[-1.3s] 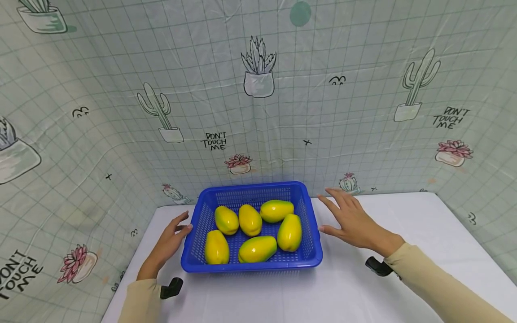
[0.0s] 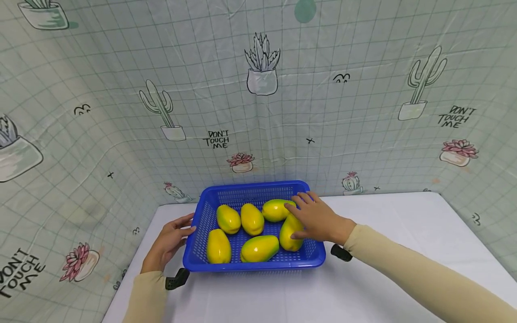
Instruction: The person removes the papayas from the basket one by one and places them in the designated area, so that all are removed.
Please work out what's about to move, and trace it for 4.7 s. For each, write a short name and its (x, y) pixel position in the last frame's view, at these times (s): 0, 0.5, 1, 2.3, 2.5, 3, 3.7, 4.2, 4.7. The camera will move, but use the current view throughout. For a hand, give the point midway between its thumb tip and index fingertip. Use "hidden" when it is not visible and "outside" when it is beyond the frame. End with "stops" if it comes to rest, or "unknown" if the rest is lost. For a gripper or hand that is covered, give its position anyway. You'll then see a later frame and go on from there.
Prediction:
yellow-green papaya: (291, 233) (291, 233) (290, 234) (292, 229) (296, 222) (313, 207) (345, 209) (352, 215) (352, 219)
right hand: (290, 220) (286, 224) (287, 230) (289, 229) (292, 223) (310, 210) (341, 212) (347, 218) (348, 221)

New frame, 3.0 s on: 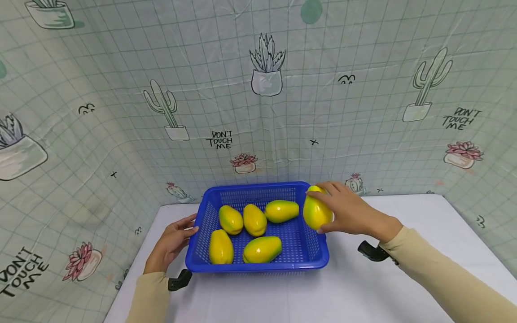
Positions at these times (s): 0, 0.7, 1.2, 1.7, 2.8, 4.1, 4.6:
yellow-green papaya: (317, 208) (349, 211) (356, 217) (356, 220) (354, 220) (334, 218) (331, 218)
right hand: (314, 211) (344, 214) (350, 219) (352, 223) (350, 224) (341, 222) (339, 224)

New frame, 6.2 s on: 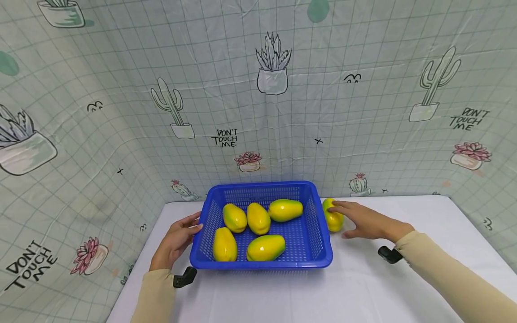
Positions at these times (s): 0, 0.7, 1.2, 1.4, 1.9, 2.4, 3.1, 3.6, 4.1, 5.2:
yellow-green papaya: (266, 249) (266, 249) (266, 249) (266, 249) (266, 249) (266, 249) (271, 250) (273, 250) (282, 235) (345, 205)
right hand: (334, 222) (311, 209) (284, 224) (279, 230) (271, 249) (271, 252) (272, 249) (274, 249) (282, 233) (347, 207)

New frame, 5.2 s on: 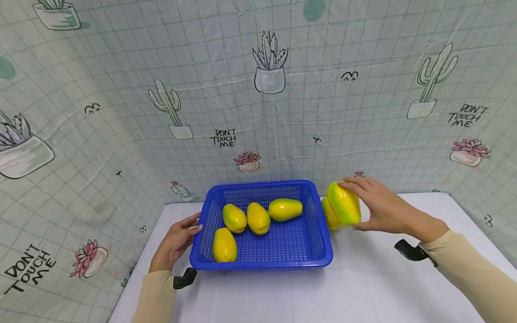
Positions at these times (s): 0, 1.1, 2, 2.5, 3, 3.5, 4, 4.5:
yellow-green papaya: (344, 204) (362, 215) (359, 215) (358, 215) (357, 215) (353, 214) (354, 215) (355, 208)
right hand: (346, 205) (362, 213) (358, 214) (355, 214) (354, 214) (353, 213) (354, 212) (347, 205)

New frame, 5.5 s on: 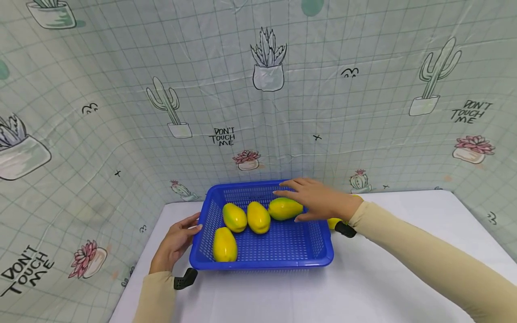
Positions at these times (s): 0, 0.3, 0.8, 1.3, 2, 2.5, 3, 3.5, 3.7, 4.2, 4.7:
yellow-green papaya: (285, 208) (285, 208) (285, 208) (283, 210) (290, 215) (292, 218) (293, 219) (293, 211) (297, 208) (321, 200) (349, 203)
right hand: (287, 207) (281, 208) (276, 211) (279, 213) (289, 214) (291, 217) (291, 219) (292, 209) (296, 206) (319, 200) (349, 202)

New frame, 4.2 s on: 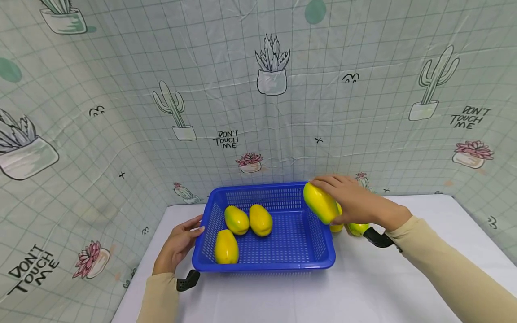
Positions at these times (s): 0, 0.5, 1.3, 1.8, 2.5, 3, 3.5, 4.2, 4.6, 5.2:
yellow-green papaya: (322, 203) (351, 205) (383, 208) (389, 214) (384, 218) (385, 219) (387, 218) stops
right hand: (320, 202) (350, 205) (381, 208) (386, 213) (384, 217) (383, 216) (382, 215) (384, 215) (380, 209) (355, 201)

